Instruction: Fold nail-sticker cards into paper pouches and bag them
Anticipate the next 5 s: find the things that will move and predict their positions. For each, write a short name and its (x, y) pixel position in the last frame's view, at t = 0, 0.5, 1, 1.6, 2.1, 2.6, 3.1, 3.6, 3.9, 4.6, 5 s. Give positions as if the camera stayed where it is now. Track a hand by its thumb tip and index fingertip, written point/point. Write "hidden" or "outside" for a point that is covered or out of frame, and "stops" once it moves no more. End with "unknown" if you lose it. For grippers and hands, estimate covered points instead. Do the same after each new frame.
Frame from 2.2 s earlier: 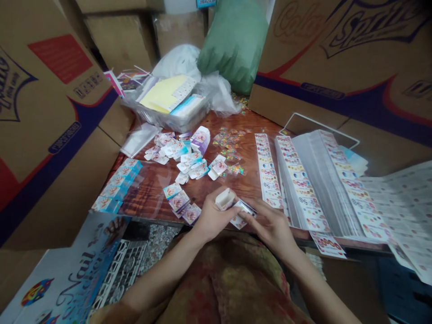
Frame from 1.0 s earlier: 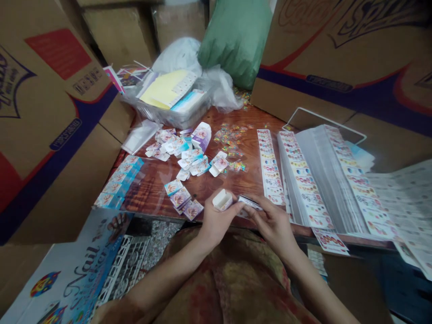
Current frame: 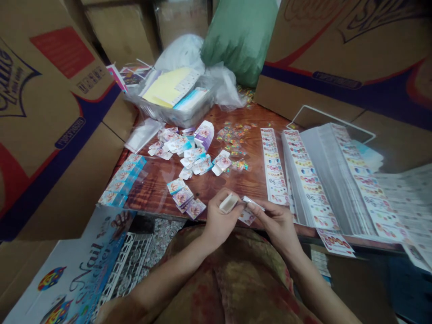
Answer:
small purple paper pouch: (229, 203) (227, 205) (226, 204) (223, 197) (237, 205) (237, 207) (234, 204) (234, 202) (235, 205) (240, 208) (238, 212)
left hand: (244, 204)/(241, 206) (249, 212)/(239, 210) (248, 209)/(237, 206) (244, 203)/(237, 200) (245, 210)/(239, 211) (240, 201)/(238, 208) (235, 200)/(236, 205) (241, 206)/(242, 206) stops
right hand: (247, 206)/(244, 202) (255, 203)/(251, 199) (252, 207)/(246, 200) (250, 211)/(241, 203) (249, 205)/(239, 202) (248, 164)/(248, 164) (251, 169)/(250, 170) (247, 202)/(233, 201) (246, 203)/(232, 193) (246, 200)/(242, 200) (247, 207)/(238, 206)

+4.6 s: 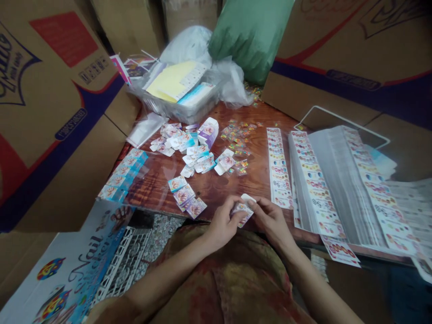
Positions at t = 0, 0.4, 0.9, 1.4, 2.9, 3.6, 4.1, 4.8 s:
small purple paper pouch: (243, 211) (240, 215) (242, 218) (234, 219) (194, 198) stops
small purple paper pouch: (225, 160) (225, 160) (225, 160) (225, 160) (230, 170) (221, 200) (218, 197) (228, 176)
nail-sticker card strip: hidden hidden hidden hidden hidden (297, 155) (294, 149) (256, 188)
left hand: (244, 212)/(244, 206) (242, 210)/(237, 202) (238, 207)/(238, 201) (231, 207)/(231, 202) (201, 209)/(194, 201) (235, 200)/(232, 203) (235, 199)/(230, 202) (257, 184)/(245, 180)
right hand: (249, 202)/(245, 201) (250, 210)/(241, 208) (247, 209)/(243, 206) (239, 217)/(233, 209) (229, 175)/(235, 159) (270, 164)/(280, 156) (276, 162)/(286, 151) (269, 193)/(284, 172)

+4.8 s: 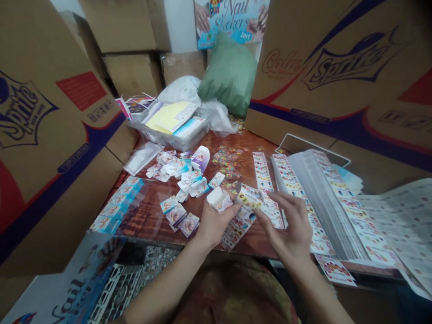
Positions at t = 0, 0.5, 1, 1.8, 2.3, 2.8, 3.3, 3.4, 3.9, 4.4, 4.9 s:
small purple paper pouch: (219, 200) (225, 214) (223, 218) (220, 221) (218, 217) (223, 221) (231, 233) (232, 229) (225, 231) (224, 225) (227, 227)
nail-sticker card strip: (244, 210) (246, 220) (240, 226) (241, 230) (239, 226) (248, 223) (243, 229) hidden hidden hidden hidden
left hand: (243, 206)/(234, 202) (245, 221)/(237, 221) (242, 228)/(233, 222) (237, 231)/(232, 227) (237, 224)/(228, 220) (239, 228)/(232, 224) (247, 241)/(235, 241) (244, 234)/(240, 235) (226, 221)/(229, 226) (223, 221)/(227, 221) (230, 224)/(226, 224)
right hand: (256, 213)/(264, 194) (256, 209)/(251, 206) (248, 214)/(244, 211) (249, 222)/(245, 217) (237, 236)/(235, 221) (250, 219)/(248, 216) (240, 232)/(235, 235) (240, 224)/(233, 214) (218, 194)/(215, 193) (224, 203)/(222, 204) (235, 222)/(225, 217)

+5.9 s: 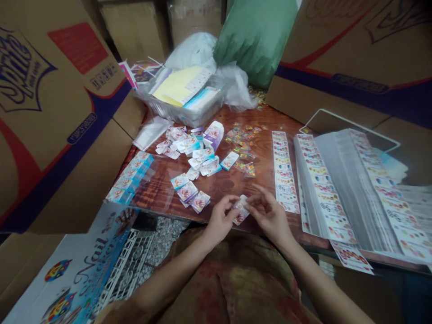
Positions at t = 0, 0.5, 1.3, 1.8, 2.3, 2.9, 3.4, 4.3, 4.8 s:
small purple paper pouch: (241, 210) (243, 211) (241, 214) (237, 213) (199, 204) (197, 208) (197, 208) (197, 208) (200, 199)
left hand: (242, 211)/(241, 202) (243, 210)/(242, 206) (241, 210)/(235, 203) (239, 205)/(230, 202) (234, 216)/(238, 212) (239, 220)/(244, 219) (242, 237)/(246, 229) (172, 204)/(173, 203) (190, 214)/(195, 207)
right hand: (247, 205)/(250, 185) (248, 205)/(242, 201) (245, 205)/(243, 204) (241, 216)/(235, 206) (204, 195)/(208, 195) (224, 158)/(220, 153) (217, 151)/(215, 151) (191, 220)/(203, 201) (196, 206)/(209, 204)

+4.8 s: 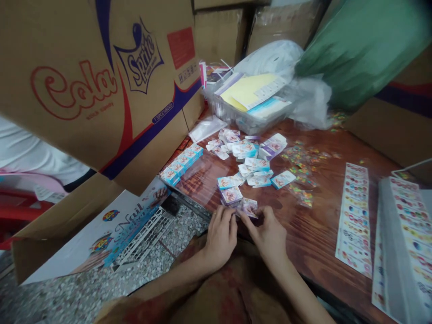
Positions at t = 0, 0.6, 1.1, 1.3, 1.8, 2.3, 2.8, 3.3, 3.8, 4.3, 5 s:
small purple paper pouch: (247, 208) (251, 209) (256, 210) (257, 209) (247, 202) (186, 169) (182, 157) (176, 152) stops
clear plastic bag: (200, 179) (200, 179) (200, 179) (200, 179) (200, 179) (198, 188) (191, 185) (182, 177) stops
left hand: (233, 218)/(239, 214) (244, 232)/(249, 217) (248, 235)/(246, 214) (249, 233)/(247, 213) (232, 213)/(236, 206) (191, 175)/(191, 170) (194, 169)/(195, 165) (207, 190)/(213, 185) (213, 176)/(215, 168) (221, 181)/(223, 179) (231, 207)/(231, 183)
right hand: (243, 214)/(254, 217) (250, 209)/(255, 202) (249, 216)/(257, 205) (254, 217)/(259, 205) (257, 212)/(265, 199) (213, 177)/(209, 167) (209, 168)/(208, 159) (216, 160)/(215, 156) (224, 182)/(219, 176) (232, 182)/(230, 182) (235, 204)/(225, 192)

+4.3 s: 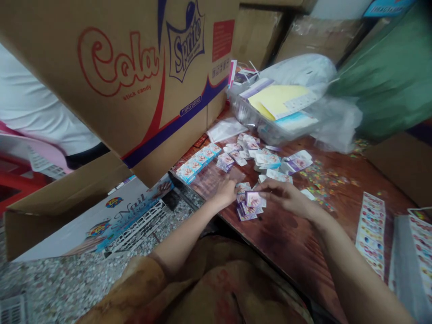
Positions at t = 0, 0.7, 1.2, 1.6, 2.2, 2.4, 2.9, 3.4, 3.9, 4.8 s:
stack of purple paper pouches: (254, 200) (252, 206) (235, 186) (228, 173) (221, 177) (219, 174) (222, 172) (219, 161) stops
small purple paper pouch: hidden hidden (247, 213) (247, 213) (247, 213) (247, 213) (247, 213) (247, 213) (247, 213) (247, 201)
clear plastic bag: (210, 181) (210, 181) (210, 181) (210, 181) (204, 181) (204, 181) (205, 179) (211, 178) (217, 176) (219, 180)
left hand: (239, 188)/(240, 186) (248, 217)/(253, 193) (237, 184)/(233, 177) (222, 180)/(223, 176) (214, 178)/(229, 180) (216, 179)/(229, 183) (215, 177)/(220, 177) unknown
right hand: (258, 193)/(253, 193) (253, 215)/(243, 201) (239, 194)/(229, 182) (225, 181)/(225, 164) (221, 183)/(219, 171) (220, 180)/(217, 166) (223, 180)/(225, 171) (223, 170)/(221, 161) (244, 192)/(243, 193) (248, 205)/(247, 200)

